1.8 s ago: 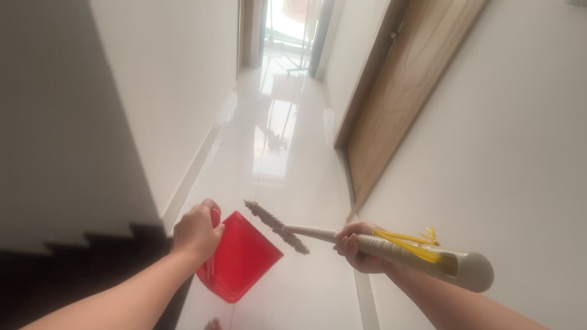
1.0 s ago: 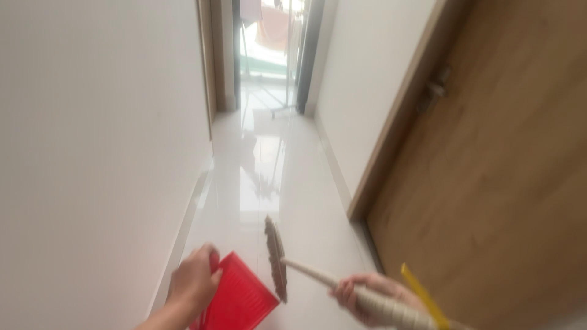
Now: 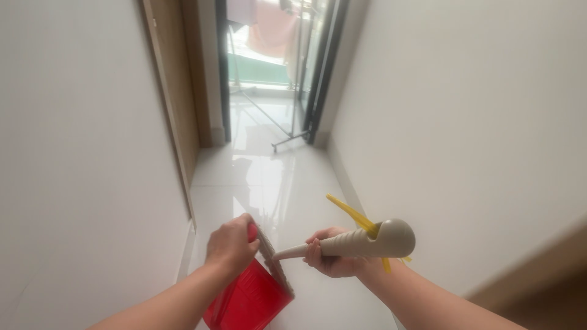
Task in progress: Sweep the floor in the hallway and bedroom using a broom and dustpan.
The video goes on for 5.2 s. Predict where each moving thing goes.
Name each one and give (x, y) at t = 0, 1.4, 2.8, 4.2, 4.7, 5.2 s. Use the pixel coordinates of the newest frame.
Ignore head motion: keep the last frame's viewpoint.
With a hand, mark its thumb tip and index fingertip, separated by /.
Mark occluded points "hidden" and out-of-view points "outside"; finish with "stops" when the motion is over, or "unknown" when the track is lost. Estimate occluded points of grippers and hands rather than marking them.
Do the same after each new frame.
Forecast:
red long-handled dustpan: (248, 295) (227, 184) (224, 211) (234, 188) (235, 197) (226, 206)
beige broom with yellow loop: (310, 249) (291, 142) (263, 135) (272, 141) (279, 139) (276, 147)
left hand: (256, 240)/(252, 233) (217, 166)/(210, 164) (203, 211)/(192, 212) (218, 188)/(211, 188) (219, 194)/(210, 194) (208, 206)/(198, 207)
right hand: (310, 239)/(312, 245) (299, 144)/(301, 146) (278, 139)/(278, 141) (285, 143)/(288, 146) (298, 136)/(293, 141) (288, 149)/(287, 152)

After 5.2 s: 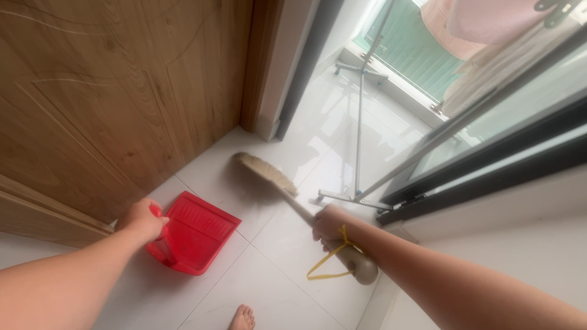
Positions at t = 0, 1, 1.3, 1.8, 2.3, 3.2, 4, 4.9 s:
red long-handled dustpan: (190, 234) (173, 246) (190, 248) (209, 261) (210, 272) (227, 287) (173, 296) (200, 273)
beige broom with yellow loop: (305, 215) (330, 278) (313, 286) (344, 310) (365, 285) (361, 297) (331, 287) outside
left hand: (166, 221)/(157, 212) (165, 220)/(163, 210) (182, 221)/(182, 209) (198, 230)/(202, 213) (199, 239)/(203, 225) (200, 255)/(204, 242) (162, 259)/(160, 245) (194, 240)/(199, 224)
right hand: (317, 236)/(316, 233) (338, 310)/(343, 300) (316, 314)/(323, 314) outside (369, 302)/(368, 305) (365, 322)/(369, 321) (345, 329)/(348, 313) outside

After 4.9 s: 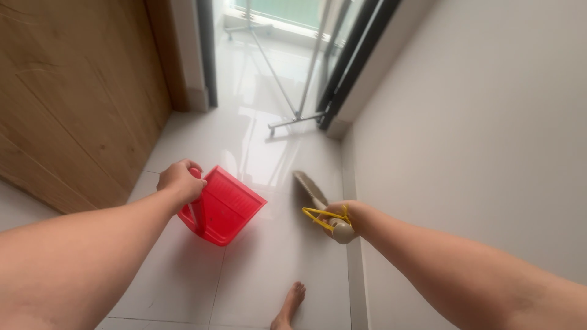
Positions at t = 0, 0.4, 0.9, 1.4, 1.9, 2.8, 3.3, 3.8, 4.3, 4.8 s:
red long-handled dustpan: (221, 206) (222, 214) (222, 220) (205, 231) (192, 242) (156, 313) outside outside outside outside
beige broom with yellow loop: (320, 204) (301, 231) (317, 215) (301, 248) (299, 206) (261, 230) (237, 237) (233, 295) (262, 243) (254, 292)
left hand: (203, 184)/(199, 174) (204, 196)/(205, 184) (198, 194)/(195, 182) (174, 212)/(172, 197) (159, 224)/(154, 208) (87, 305)/(84, 293) outside outside outside outside
right hand: (318, 220)/(323, 222) (311, 251)/(309, 256) (334, 243)/(332, 231) (313, 266)/(313, 271) (315, 212)/(312, 218) (292, 248)/(297, 242) (260, 257)/(265, 256) (284, 317)/(289, 310) (293, 272)/(300, 267) (291, 329)/(300, 319)

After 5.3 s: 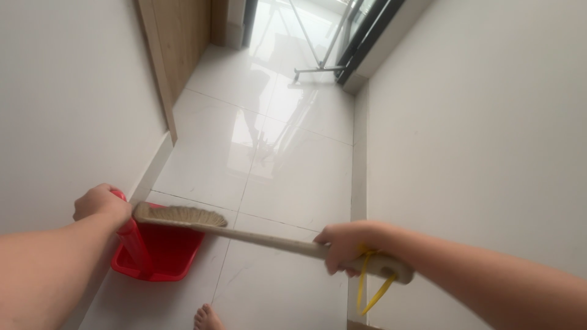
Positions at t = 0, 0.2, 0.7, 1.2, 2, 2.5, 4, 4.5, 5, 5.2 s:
red long-handled dustpan: (156, 247) (158, 241) (190, 237) (225, 234) (216, 224) (215, 226) (256, 106) (258, 78) (243, 86) (235, 100)
beige broom with yellow loop: (268, 241) (288, 225) (345, 205) (331, 258) (377, 259) (317, 264) (268, 84) (267, 74) (262, 68) (242, 57)
left hand: (121, 210)/(120, 201) (123, 214)/(121, 200) (157, 213)/(159, 200) (197, 207)/(198, 194) (187, 206)/(194, 192) (186, 207)/(191, 192) (247, 59)/(245, 51) (266, 26)/(262, 20) (263, 15)/(256, 5) outside
right hand: (336, 271)/(323, 256) (356, 263)/(342, 249) (368, 246)/(368, 243) (374, 308)/(366, 297) (405, 314)/(402, 309) (360, 321)/(353, 307) (256, 90)/(257, 93) (240, 65)/(243, 69) (242, 57)/(241, 62) (238, 54)/(236, 60)

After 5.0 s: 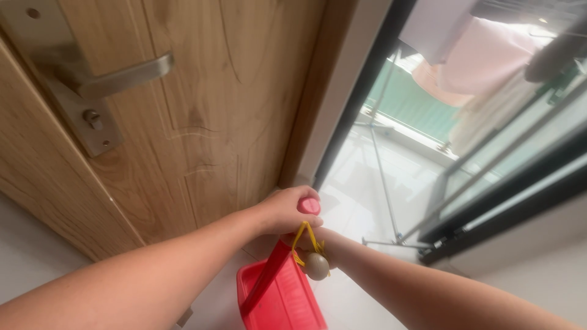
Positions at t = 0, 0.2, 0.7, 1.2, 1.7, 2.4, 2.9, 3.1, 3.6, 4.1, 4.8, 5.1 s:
red long-handled dustpan: (275, 293) (264, 298) (265, 291) (275, 284) (269, 269) (253, 245) (215, 245) (212, 228) (185, 167) (123, 128) (26, 57) (28, 31)
beige broom with yellow loop: (312, 258) (291, 241) (286, 239) (287, 235) (287, 232) (273, 218) (230, 198) (217, 183) (183, 126) (122, 90) (60, 33) (69, 8)
wooden door with lever handle: (202, 115) (202, 115) (195, 115) (197, 115) (197, 103) (203, 22) stops
left hand: (319, 224)/(317, 202) (256, 132)/(260, 116) (151, 76)/(155, 81) (86, 64)/(104, 74) (76, 43)/(91, 41) (209, 195)/(222, 179) (221, 180)/(216, 169) (212, 175)/(195, 159) (162, 146)/(148, 137) (93, 104)/(80, 103) outside (1, 3)/outside
right hand: (290, 241)/(289, 244) (286, 239)/(283, 241) (276, 240)/(275, 241) (274, 235)/(277, 238) (269, 238)/(264, 231) (248, 222)/(246, 222) (228, 206)/(224, 205) (218, 185)/(210, 188) (196, 117)/(191, 120) (135, 93)/(134, 95) (70, 26)/(78, 34) (83, 9)/(87, 14)

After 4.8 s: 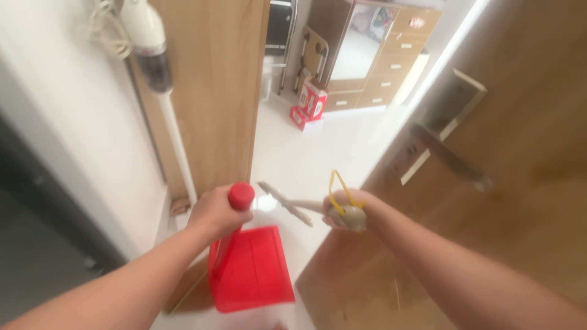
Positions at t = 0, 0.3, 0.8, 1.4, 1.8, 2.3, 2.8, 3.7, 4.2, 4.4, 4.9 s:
red long-handled dustpan: (246, 268) (280, 194) (302, 141) (339, 99) (389, 91) (451, 93) (512, 91) (576, 139) (583, 158) (583, 160) outside
beige broom with yellow loop: (310, 205) (340, 172) (352, 136) (393, 95) (444, 95) (499, 102) (559, 100) outside outside outside outside
left hand: (249, 213)/(245, 200) (281, 153)/(276, 145) (313, 113)/(311, 108) (350, 79)/(350, 77) (398, 75)/(397, 72) (461, 80)/(459, 80) (523, 81)/(523, 82) (585, 132)/(580, 133) outside/(582, 152) outside/(583, 153) outside
right hand: (326, 208)/(327, 212) (355, 182)/(355, 186) (362, 144)/(364, 147) (405, 94)/(407, 100) (458, 91)/(457, 98) (513, 100)/(511, 106) (570, 100)/(568, 105) outside outside outside outside

